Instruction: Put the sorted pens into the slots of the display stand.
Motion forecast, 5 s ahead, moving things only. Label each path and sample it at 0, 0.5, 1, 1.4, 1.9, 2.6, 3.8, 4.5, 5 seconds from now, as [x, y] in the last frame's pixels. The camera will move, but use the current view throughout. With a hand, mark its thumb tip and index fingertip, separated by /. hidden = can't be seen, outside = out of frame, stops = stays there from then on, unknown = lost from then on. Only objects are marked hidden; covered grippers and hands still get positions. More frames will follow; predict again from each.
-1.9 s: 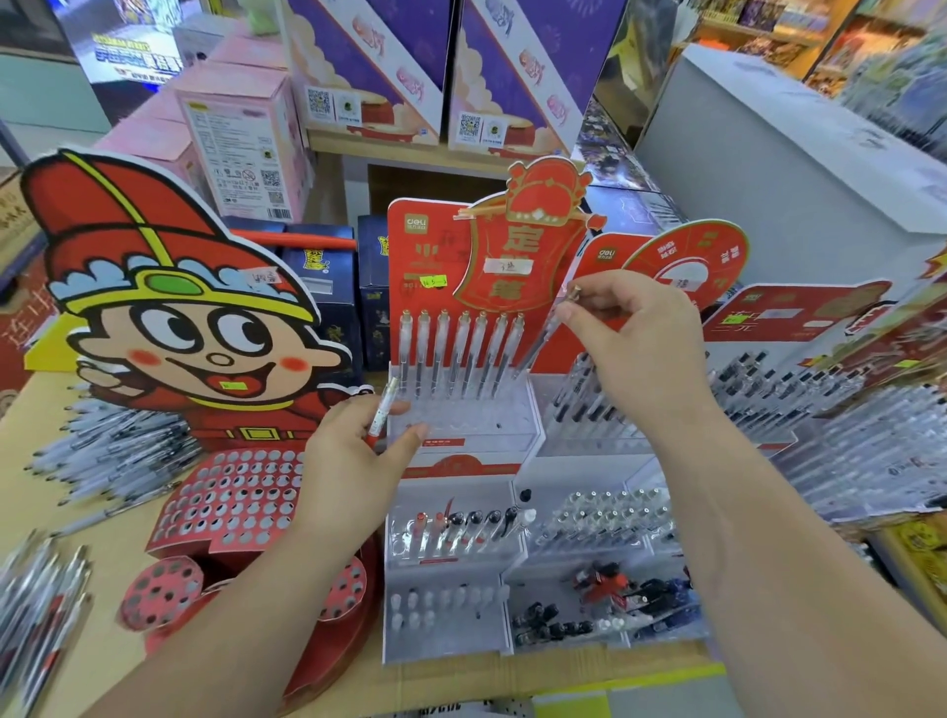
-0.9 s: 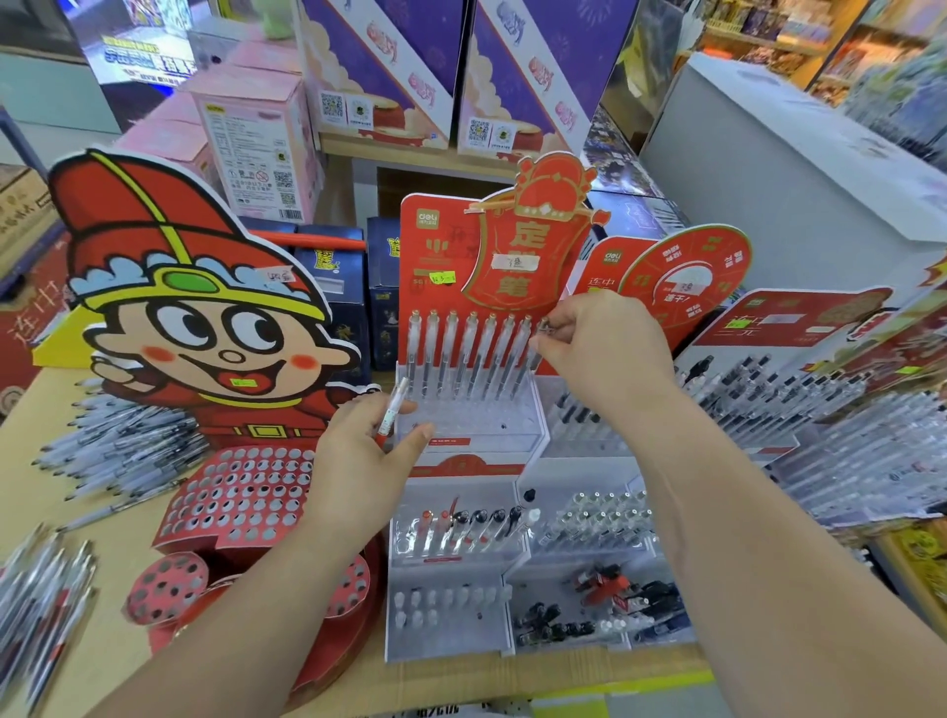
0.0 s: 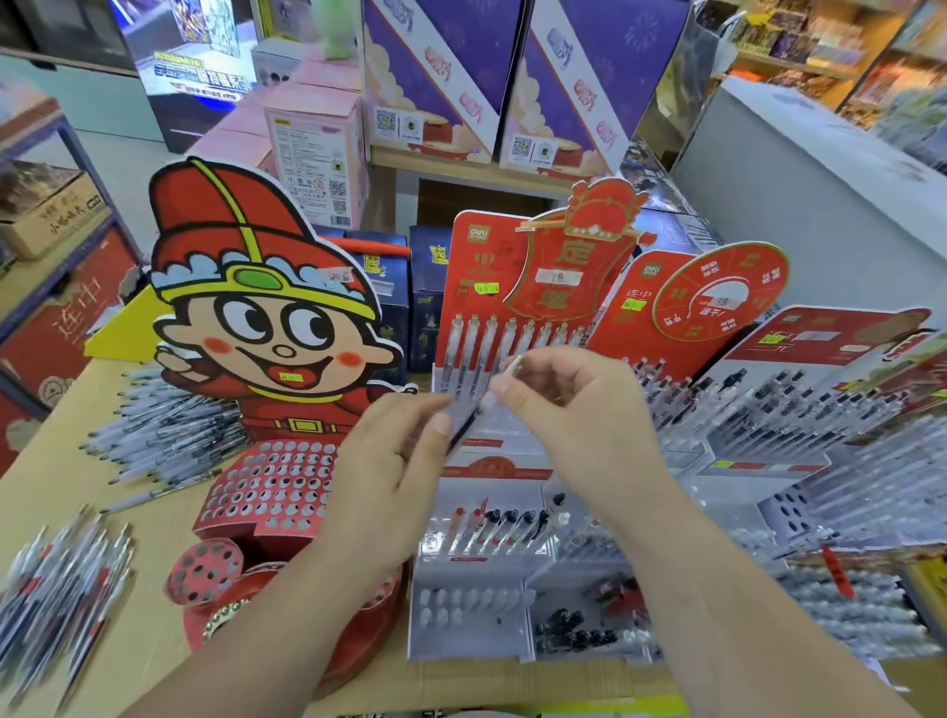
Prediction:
clear gel pen: [482, 406] [472, 356] [453, 368] [449, 373] [448, 372] [448, 372] hidden hidden hidden
left hand: [441, 412]/[454, 396] [442, 427]/[438, 398] [440, 426]/[436, 399] [440, 426]/[432, 397] [428, 436]/[424, 418] outside/[108, 689] outside [13, 555]/outside [59, 557]/outside
right hand: [498, 382]/[496, 384] [483, 332]/[482, 313] [456, 346]/[456, 339] [452, 344]/[456, 344] [459, 374]/[456, 366] [261, 661]/[280, 617] [36, 634]/[95, 603] [79, 581]/[117, 591] [72, 565]/[83, 568]

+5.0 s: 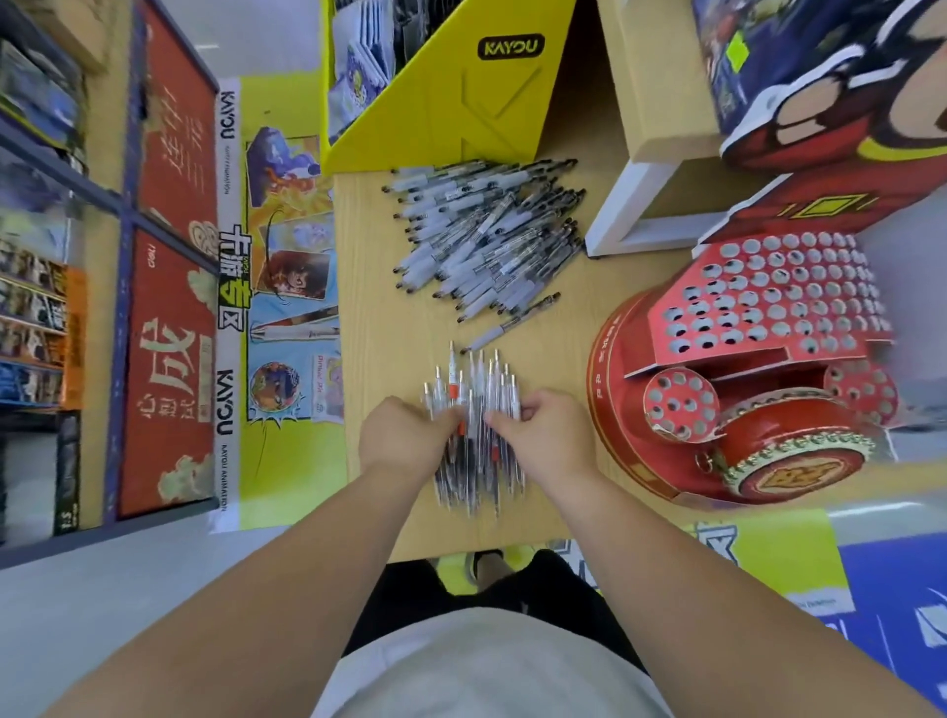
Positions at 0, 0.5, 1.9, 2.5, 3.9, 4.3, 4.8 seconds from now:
bunch of clear gel pens: [475, 429] [473, 435] [469, 448] [469, 451] [452, 442] [442, 434] [445, 380]
left hand: [464, 402]/[429, 431] [464, 419]/[427, 423] [461, 437]/[449, 427] [464, 437]/[458, 431] [430, 437]/[455, 417] [424, 417]/[450, 414] [429, 351]/[448, 354]
right hand: [491, 410]/[510, 412] [488, 415]/[506, 404] [477, 438]/[487, 431] [473, 439]/[480, 432] [457, 407]/[450, 411] [440, 401]/[435, 411] [433, 336]/[436, 354]

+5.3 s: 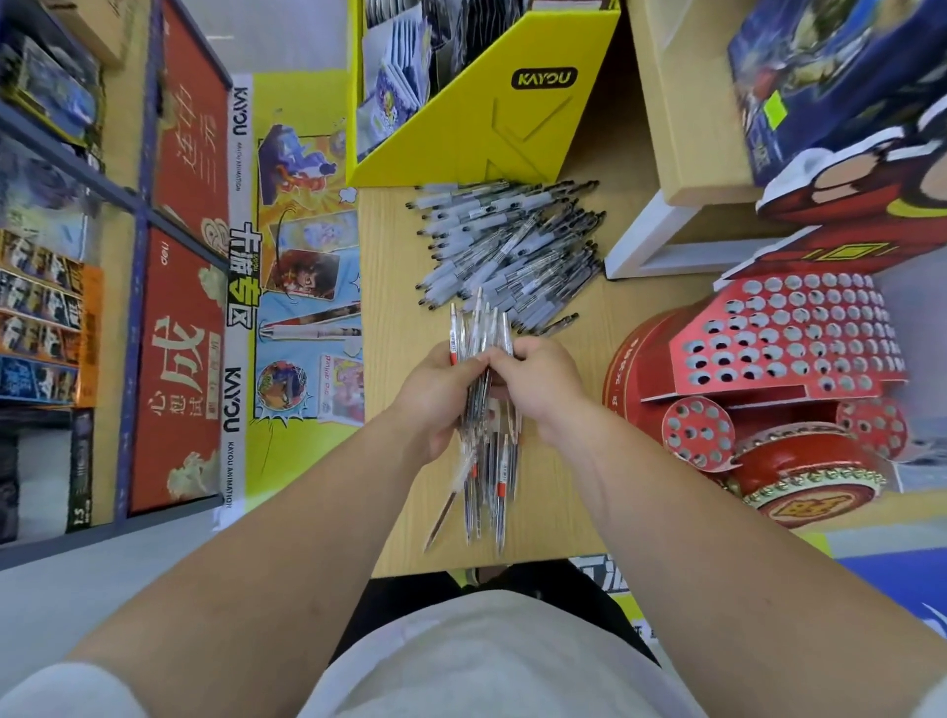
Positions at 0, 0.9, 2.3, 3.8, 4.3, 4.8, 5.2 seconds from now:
bunch of clear gel pens: [479, 378] [438, 399] [457, 494] outside outside outside outside
clear gel pen: hidden [511, 400] [539, 483] outside outside outside outside
left hand: [486, 356]/[485, 356] [457, 393]/[458, 382] [478, 508]/[500, 468] outside outside outside outside
right hand: [490, 350]/[481, 362] [487, 376]/[479, 391] [487, 482]/[496, 483] outside outside outside outside

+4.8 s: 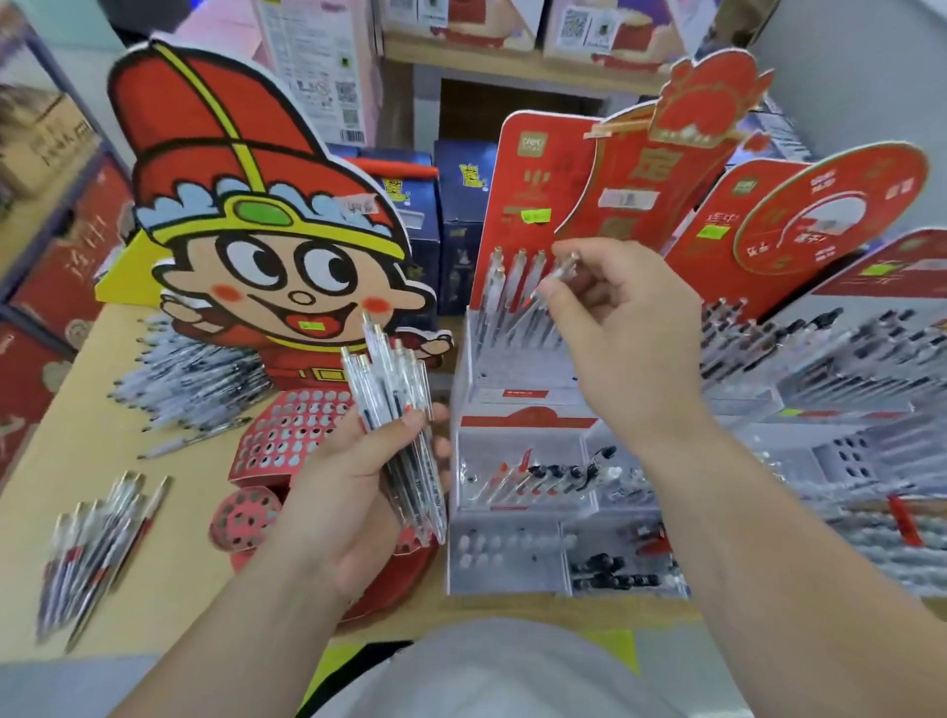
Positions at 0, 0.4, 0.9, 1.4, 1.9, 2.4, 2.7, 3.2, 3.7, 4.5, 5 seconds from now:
bunch of clear gel pens: [400, 434] [395, 438] [395, 443] [403, 442] [436, 450] [439, 454] [434, 452] [417, 450] [412, 449] [409, 450] [428, 455]
clear gel pen: [536, 301] [510, 304] stops
clear gel pen: hidden hidden hidden hidden [474, 433] [477, 435] [483, 438] [580, 290] [541, 308] [531, 304] [531, 311]
left hand: [428, 417]/[437, 395] [420, 421]/[434, 398] [428, 428]/[443, 409] [448, 432]/[446, 406] [503, 454]/[490, 407] [487, 450]/[489, 421] [484, 444]/[487, 407] [458, 429]/[458, 428] [447, 425]/[450, 428] [435, 412]/[450, 417] [480, 437]/[474, 413]
right hand: [553, 279]/[552, 247] [516, 291]/[532, 299] [509, 301]/[518, 317] [494, 311]/[521, 335] [465, 401]/[485, 420] [488, 399]/[496, 399] [497, 396]/[510, 399] [598, 254]/[628, 265] [554, 290]/[563, 296] [531, 303]/[541, 312] [475, 396]/[486, 403]

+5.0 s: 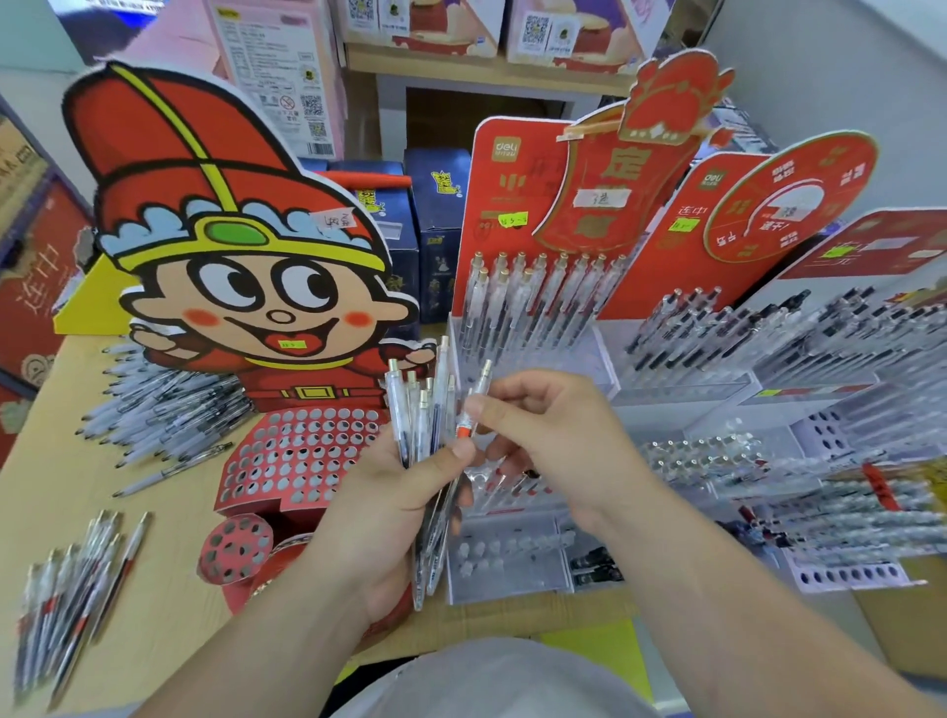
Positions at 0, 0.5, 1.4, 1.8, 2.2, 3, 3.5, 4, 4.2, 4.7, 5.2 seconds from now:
bunch of clear gel pens: [423, 466] [429, 462] [409, 459] [408, 460] [426, 465] [439, 458] [426, 457] [431, 456] [444, 459] [488, 471] [468, 469]
clear gel pen: [463, 434] [575, 336] [540, 311] stops
clear gel pen: hidden hidden hidden hidden [468, 455] [613, 287] [563, 307] [557, 312] stops
clear gel pen: hidden hidden hidden hidden hidden hidden hidden hidden hidden [533, 417] [641, 293]
left hand: [474, 443]/[466, 419] [460, 432]/[465, 428] [436, 432]/[441, 418] [436, 433]/[442, 418] [474, 444]/[471, 423] [472, 431]/[477, 423] [461, 430]/[464, 423] [466, 434]/[467, 423] [482, 440]/[482, 433] [534, 457]/[534, 442] [506, 439]/[509, 436]
right hand: [466, 403]/[477, 409] [592, 317]/[608, 314] [542, 299]/[546, 306] [532, 308]/[538, 321] [484, 397]/[492, 403] [653, 261]/[659, 272] [578, 285]/[581, 297] [563, 294]/[563, 305] [561, 294]/[574, 312] [554, 378]/[560, 389] [681, 260]/[689, 260]

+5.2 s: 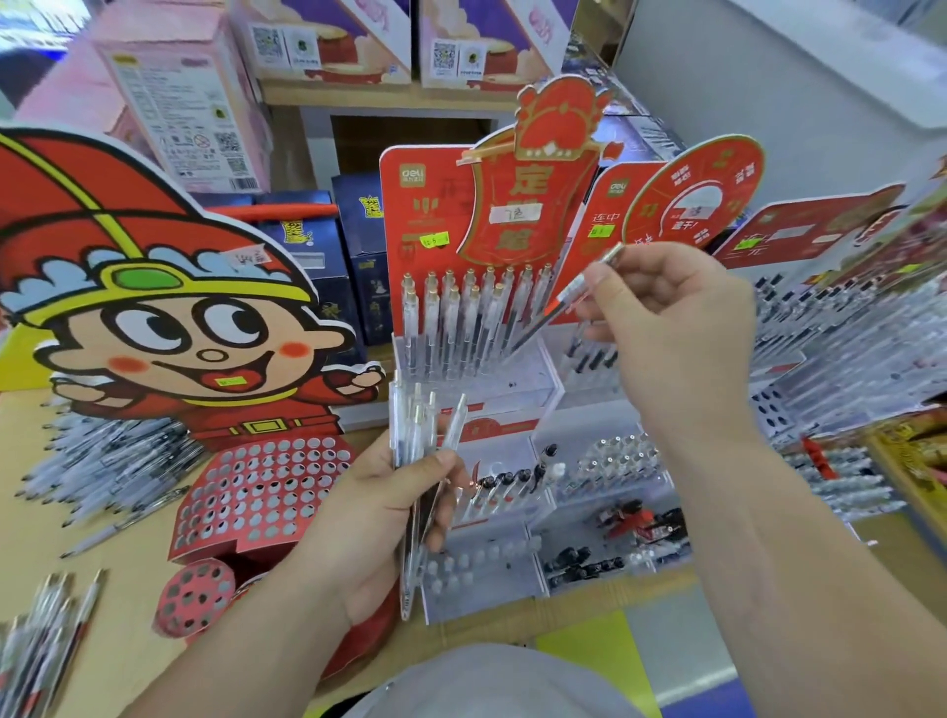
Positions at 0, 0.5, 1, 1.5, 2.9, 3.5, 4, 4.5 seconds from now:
bunch of clear gel pens: [417, 489] [410, 488] [402, 489] [390, 483] [493, 475] [549, 482] [499, 489] [468, 473]
clear gel pen: [565, 299] [528, 305] [521, 307] [503, 322] stops
clear gel pen: hidden hidden hidden hidden [531, 440] [664, 403] [623, 276] [569, 299]
left hand: [452, 454]/[456, 451] [443, 452]/[446, 447] [435, 454]/[440, 445] [422, 450]/[425, 443] [543, 455]/[536, 449] [577, 443]/[571, 428] [504, 422]/[540, 433] [477, 431]/[504, 408]
right hand: [596, 266]/[602, 266] [543, 265]/[550, 260] [534, 270]/[544, 266] [496, 297]/[512, 285] [539, 404]/[550, 391] [690, 350]/[697, 342] [658, 234]/[681, 230] [593, 251]/[601, 243]

